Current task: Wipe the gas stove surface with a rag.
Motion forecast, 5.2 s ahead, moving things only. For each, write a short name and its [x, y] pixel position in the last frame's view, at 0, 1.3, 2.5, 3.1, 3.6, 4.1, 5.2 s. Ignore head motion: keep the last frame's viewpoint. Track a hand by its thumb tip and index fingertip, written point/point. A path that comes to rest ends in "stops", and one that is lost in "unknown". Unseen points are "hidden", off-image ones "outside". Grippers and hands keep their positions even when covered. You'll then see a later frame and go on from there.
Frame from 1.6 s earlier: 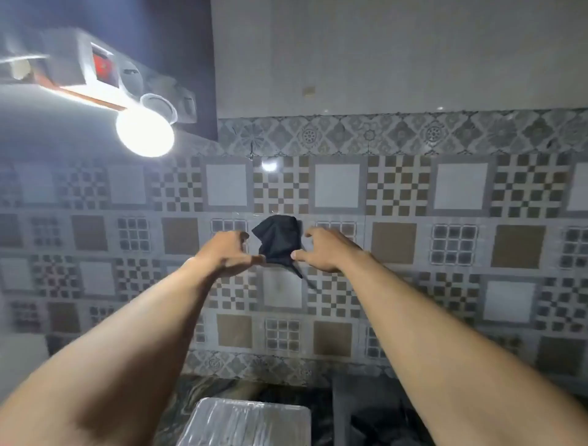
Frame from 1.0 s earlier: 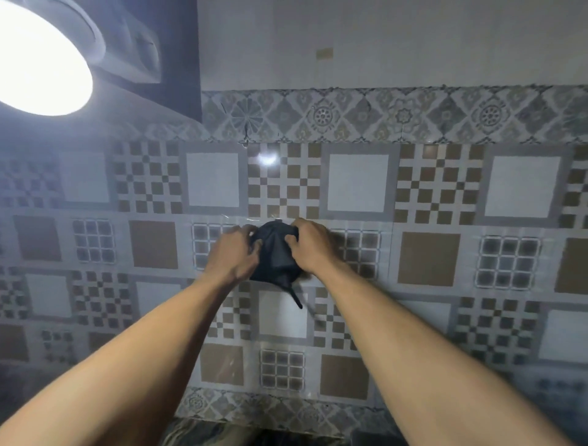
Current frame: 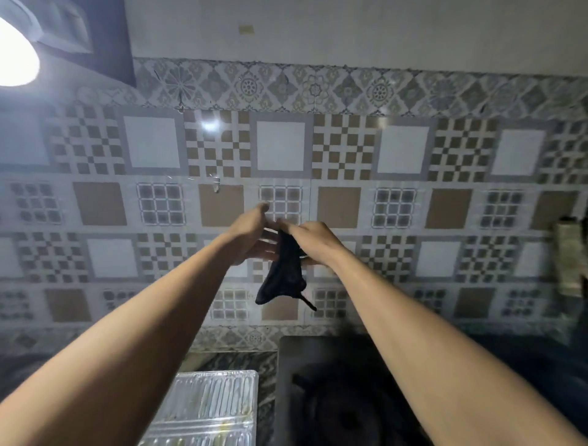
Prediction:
black rag with red patch: [285, 270] [328, 330] [307, 350] [371, 345] [371, 349] [433, 335] [508, 330]
left hand: [268, 206]/[284, 235] [333, 376]/[310, 353] [334, 395]/[308, 360] [348, 396]/[309, 360] [396, 370]/[365, 342] [400, 363]/[364, 336] [396, 370]/[369, 342]
right hand: [276, 218]/[284, 242] [354, 329]/[336, 331] [334, 348]/[305, 351] [394, 349]/[363, 333] [384, 350]/[365, 331] [428, 341]/[436, 326] [475, 327]/[512, 324]

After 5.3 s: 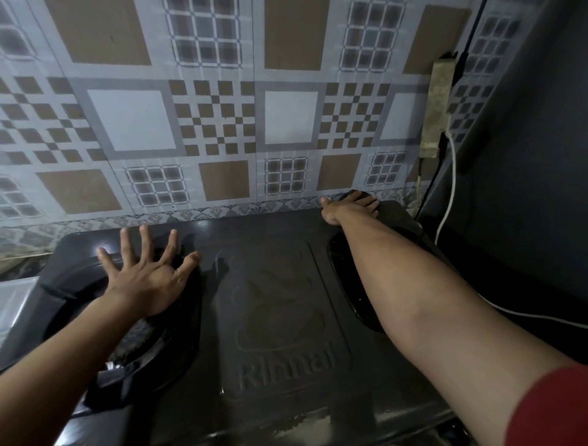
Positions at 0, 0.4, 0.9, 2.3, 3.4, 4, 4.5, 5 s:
black rag with red patch: [353, 199] [327, 202] [216, 249] [245, 315] [270, 374] [319, 345] [392, 355] [433, 349]
left hand: [197, 258]/[177, 229] [194, 257]/[178, 230] [182, 253]/[169, 230] [186, 290]/[177, 250] [192, 303]/[183, 263] [223, 300]/[189, 261] [333, 321]/[306, 271] [355, 338]/[322, 284]
right hand: [321, 198]/[361, 190] [316, 209]/[327, 195] [219, 265]/[212, 239] [255, 334]/[255, 297] [285, 398]/[287, 350] [319, 368]/[333, 326] [406, 374]/[407, 337] [449, 362]/[448, 329]

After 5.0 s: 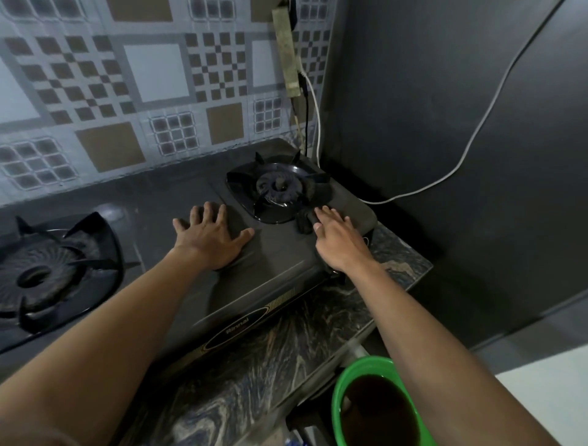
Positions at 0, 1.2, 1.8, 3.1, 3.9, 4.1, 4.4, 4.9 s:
black rag with red patch: [311, 222] [307, 153] [230, 147] [202, 237] [29, 376] [21, 384] [156, 305] outside
left hand: [253, 228]/[224, 203] [251, 234]/[226, 198] [246, 223]/[221, 191] [78, 263]/[61, 238] outside outside [1, 322]/outside outside
right hand: [319, 223]/[319, 207] [301, 153]/[291, 150] [224, 148]/[228, 148] [204, 236]/[185, 239] [35, 381]/[35, 341] [33, 384]/[24, 350] [165, 313]/[159, 288] outside/[1, 372]

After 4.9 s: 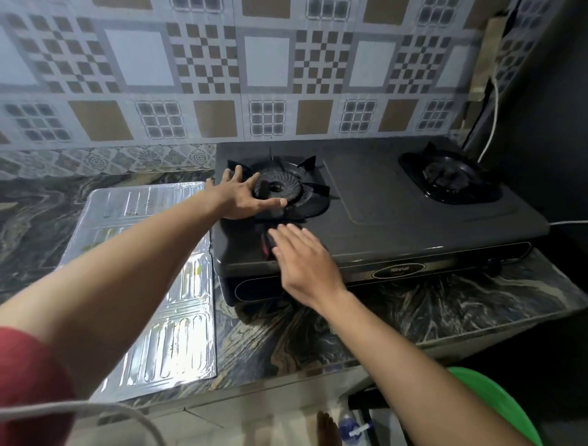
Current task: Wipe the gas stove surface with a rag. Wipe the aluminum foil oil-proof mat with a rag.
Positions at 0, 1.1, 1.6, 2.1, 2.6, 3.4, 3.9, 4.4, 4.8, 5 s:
black rag with red patch: [273, 242] [194, 202] [163, 172] [151, 198] [116, 189] [117, 184] [133, 195] [146, 205] [164, 200] [146, 199]
left hand: [287, 203]/[259, 172] [172, 170]/[178, 171] [105, 147]/[110, 155] [112, 162]/[126, 190] [82, 177]/[82, 166] [106, 189]/[105, 168] [104, 214]/[117, 203] [90, 223]/[97, 194] [87, 227]/[96, 191] [86, 227]/[95, 191]
right hand: [279, 249]/[275, 230] [197, 168]/[191, 164] [210, 151]/[191, 148] [166, 181]/[132, 150] [117, 161]/[141, 172] [118, 170]/[119, 161] [152, 197]/[148, 201] [139, 194]/[169, 184] [139, 196]/[157, 183] [135, 196]/[137, 183]

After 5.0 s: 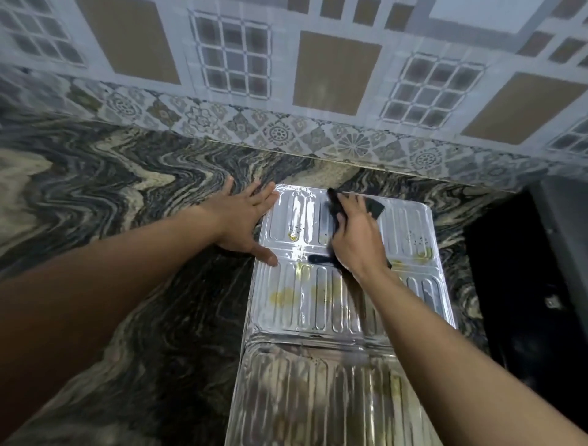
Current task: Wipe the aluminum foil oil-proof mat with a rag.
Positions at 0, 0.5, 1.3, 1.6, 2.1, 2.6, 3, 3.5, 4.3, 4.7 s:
black rag with red patch: [354, 225] [322, 224] [409, 245] [410, 282] [407, 289] [307, 295] [351, 320] [389, 325] [437, 404] [432, 424]
left hand: [279, 262]/[279, 188] [277, 263]/[278, 189] [281, 264]/[279, 190] [282, 264]/[280, 190] [260, 344]/[271, 238] [257, 349]/[266, 238] [257, 352]/[266, 239] [267, 389]/[270, 268] [268, 398]/[276, 272] [267, 401]/[275, 299]
right hand: [342, 217]/[341, 191] [295, 214]/[293, 190] [390, 232]/[402, 212] [383, 265]/[396, 239] [381, 271]/[394, 244] [273, 295]/[270, 261] [327, 317]/[330, 278] [355, 314]/[367, 277] [405, 390]/[413, 346] [400, 406]/[407, 363]

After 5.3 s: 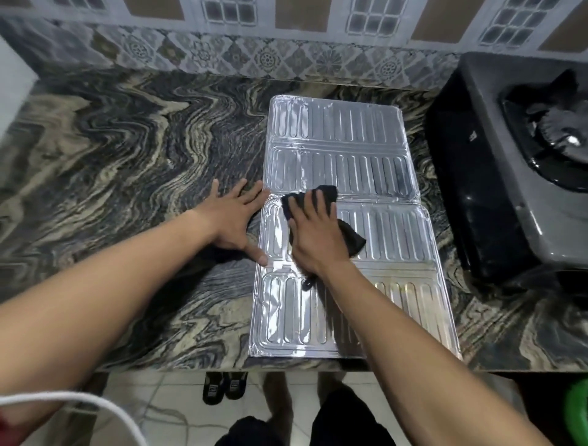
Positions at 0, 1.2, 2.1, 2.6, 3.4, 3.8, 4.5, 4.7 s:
black rag with red patch: [319, 223] [387, 241] [410, 309] [308, 325] [432, 324] [424, 321] [446, 334] [484, 307]
left hand: [268, 265]/[269, 186] [268, 321]/[270, 224] [262, 331]/[271, 226] [258, 331]/[268, 226] [262, 330]/[267, 226] [385, 297]/[395, 252] [423, 298]/[430, 284] [454, 290]/[463, 259]
right hand: [293, 217]/[294, 194] [363, 232]/[364, 207] [381, 294]/[391, 264] [277, 339]/[268, 305] [406, 309]/[403, 277] [432, 322]/[442, 304] [471, 336]/[478, 340] [510, 320]/[519, 323]

